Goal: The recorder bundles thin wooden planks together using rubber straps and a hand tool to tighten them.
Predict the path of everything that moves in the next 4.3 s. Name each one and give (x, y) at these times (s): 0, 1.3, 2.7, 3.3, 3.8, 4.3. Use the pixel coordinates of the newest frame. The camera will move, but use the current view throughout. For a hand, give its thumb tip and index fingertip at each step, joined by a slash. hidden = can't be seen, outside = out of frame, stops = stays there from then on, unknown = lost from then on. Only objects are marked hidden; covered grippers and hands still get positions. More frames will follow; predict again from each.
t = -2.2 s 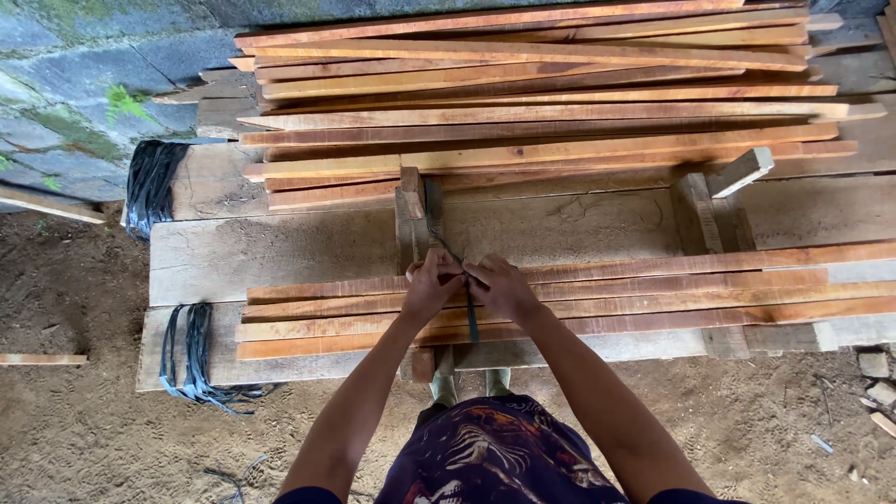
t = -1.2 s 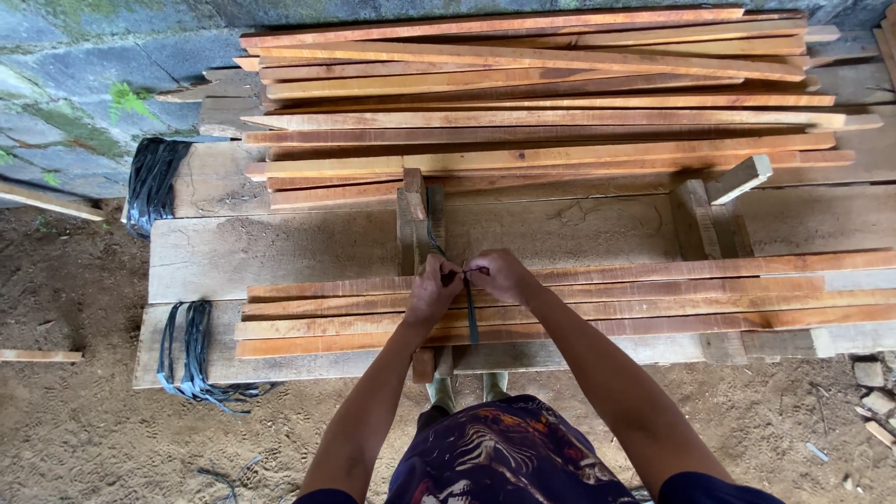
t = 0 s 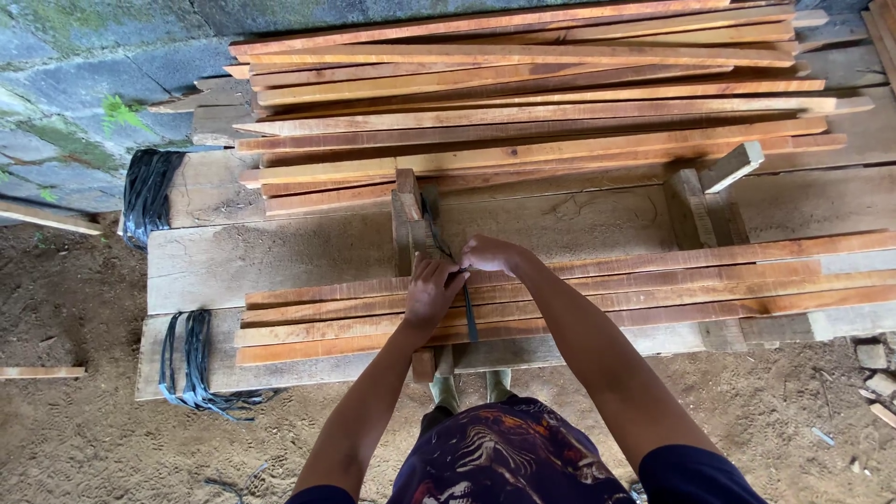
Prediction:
bundle of thin wooden planks: (588, 297) (585, 295) (574, 287) (571, 292) (603, 282) (587, 299)
black rubber strap: (466, 291) (464, 290) (464, 285) (462, 291) (477, 266) (494, 282)
left hand: (465, 273)/(457, 270) (450, 269)/(453, 281) (382, 272)/(378, 275) (292, 288)/(291, 290) (289, 280)/(285, 283) (272, 287)/(282, 278)
right hand: (460, 266)/(464, 270) (466, 257)/(467, 255) (468, 259)/(485, 267) (472, 266)/(481, 270) (465, 273)/(491, 252) (333, 297)/(333, 276)

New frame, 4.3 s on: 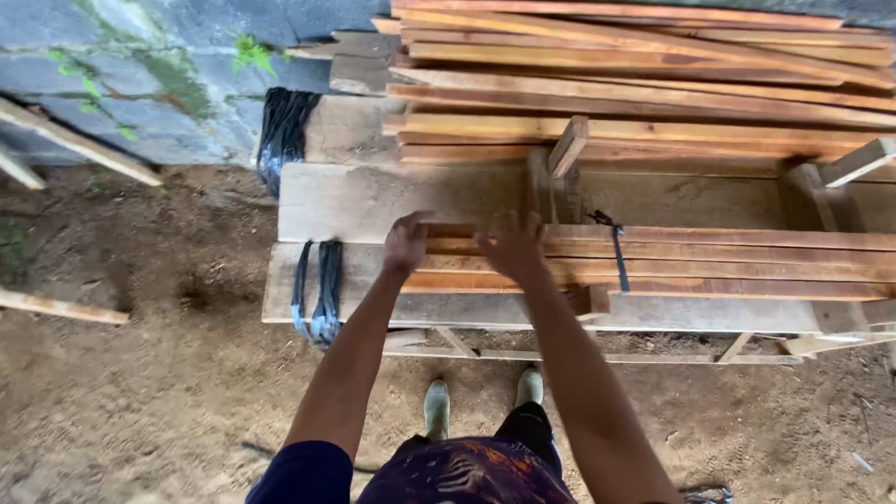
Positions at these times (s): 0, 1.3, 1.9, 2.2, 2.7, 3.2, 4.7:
black rubber strap: hidden hidden (313, 261) (304, 242) (374, 194) (554, 225) (720, 190)
left hand: (421, 224)/(429, 217) (404, 247)/(411, 240) (308, 266)/(305, 271) (289, 233)/(294, 235) (382, 231)/(384, 227) (573, 238)/(570, 236) (724, 189)/(723, 188)
right hand: (485, 236)/(496, 212) (468, 250)/(481, 219) (469, 247)/(482, 218) (467, 249)/(480, 219) (468, 271)/(469, 240) (600, 274)/(590, 278) (775, 202)/(765, 195)

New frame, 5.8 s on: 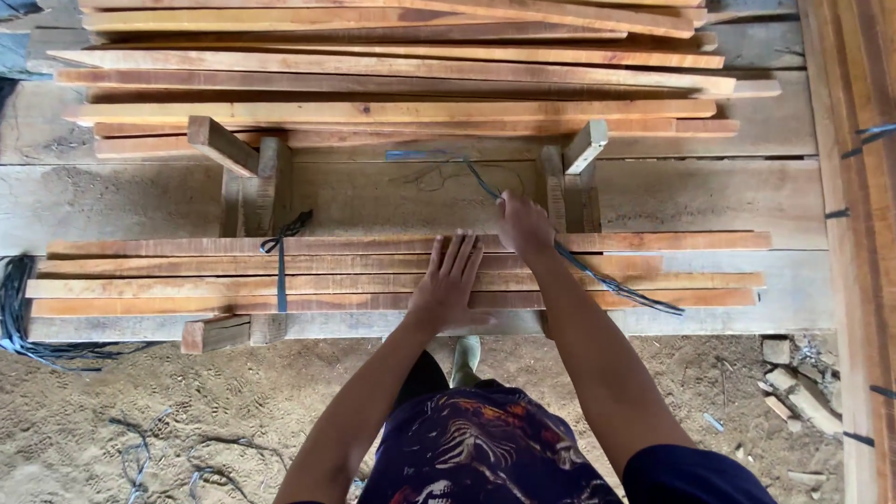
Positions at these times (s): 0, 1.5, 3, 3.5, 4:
black rubber strap: (539, 232) (543, 239) (527, 285) (546, 294) (568, 279)
left hand: (491, 324)/(479, 245) (494, 355)/(506, 342) (518, 304)/(528, 300) (510, 324)/(529, 307) (532, 321)/(541, 316)
right hand: (501, 205)/(507, 210) (516, 227)/(518, 232) (532, 228)/(528, 223) (562, 331)/(548, 326) (594, 271)/(580, 252)

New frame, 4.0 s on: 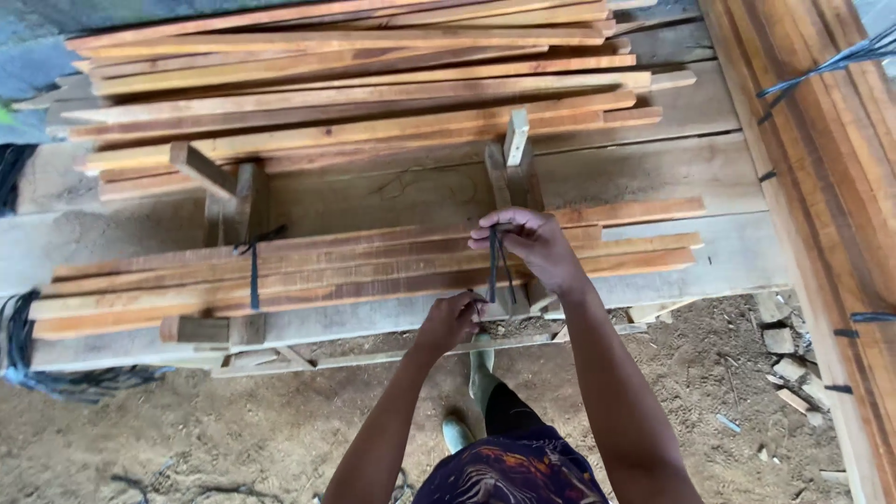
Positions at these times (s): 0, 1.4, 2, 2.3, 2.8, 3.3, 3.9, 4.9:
black rubber strap: (494, 259) (456, 240) (458, 246) (466, 246) (462, 258) (470, 250) (463, 245) (475, 239)
left hand: (474, 306)/(484, 302) (461, 223)/(453, 223) (465, 222)/(460, 221) (471, 234)/(465, 224) (465, 227)/(467, 232) (470, 213)/(471, 248) (465, 216)/(472, 219) (472, 223)/(469, 223)
right hand: (500, 240)/(483, 223) (474, 206)/(475, 198) (469, 215)/(465, 224) (474, 199)/(479, 218) (475, 231)/(472, 223) (478, 221)/(471, 215) (476, 224)/(478, 226) (473, 220)/(473, 217)

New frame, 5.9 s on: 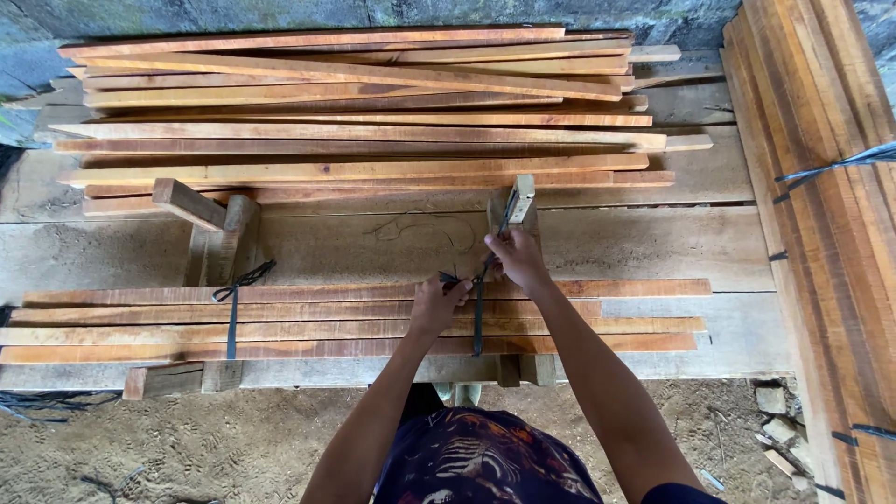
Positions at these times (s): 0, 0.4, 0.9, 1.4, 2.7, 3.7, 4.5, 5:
left hand: (466, 280)/(466, 292) (465, 275)/(468, 276) (464, 272)/(465, 271) (478, 276)/(475, 278) (458, 252)/(476, 265) (465, 306)/(469, 295) (445, 269)/(458, 289) (461, 296)/(466, 288)
right hand: (487, 239)/(492, 246) (485, 286)/(481, 262) (484, 267)/(484, 266) (499, 228)/(493, 233) (479, 229)/(472, 238) (458, 234)/(466, 249) (441, 238)/(452, 251) (444, 230)/(452, 246)

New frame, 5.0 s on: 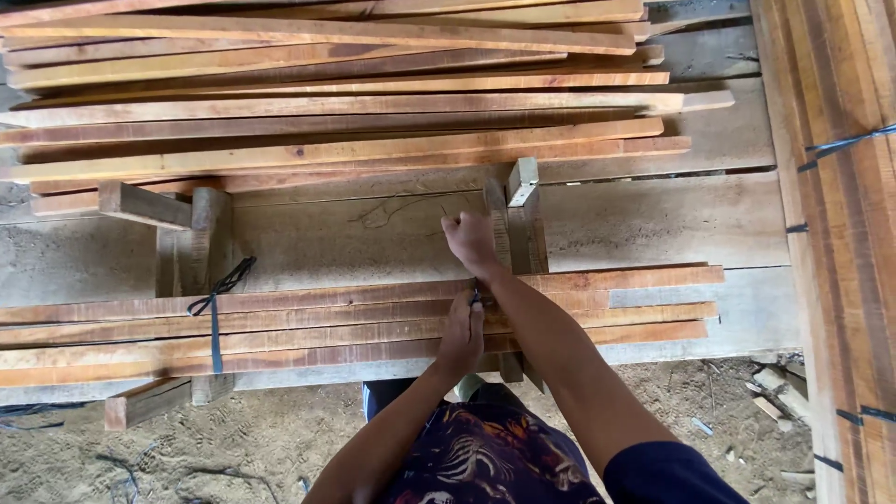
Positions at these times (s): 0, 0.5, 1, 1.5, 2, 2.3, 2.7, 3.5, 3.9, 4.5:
left hand: (474, 301)/(478, 289) (478, 292)/(489, 298) (460, 265)/(471, 291) (470, 295)/(483, 292) (468, 300)/(484, 297) (471, 300)/(481, 296) (479, 270)/(474, 288) (451, 238)/(459, 248) (455, 237)/(460, 262) (468, 277)/(465, 268)
right hand: (449, 219)/(458, 235) (440, 235)/(452, 248) (453, 207)/(462, 223) (448, 217)/(460, 236) (450, 235)/(457, 250) (453, 218)/(464, 236) (512, 219)/(512, 239) (486, 294)/(476, 272) (483, 305)/(470, 273) (491, 306)/(475, 273)

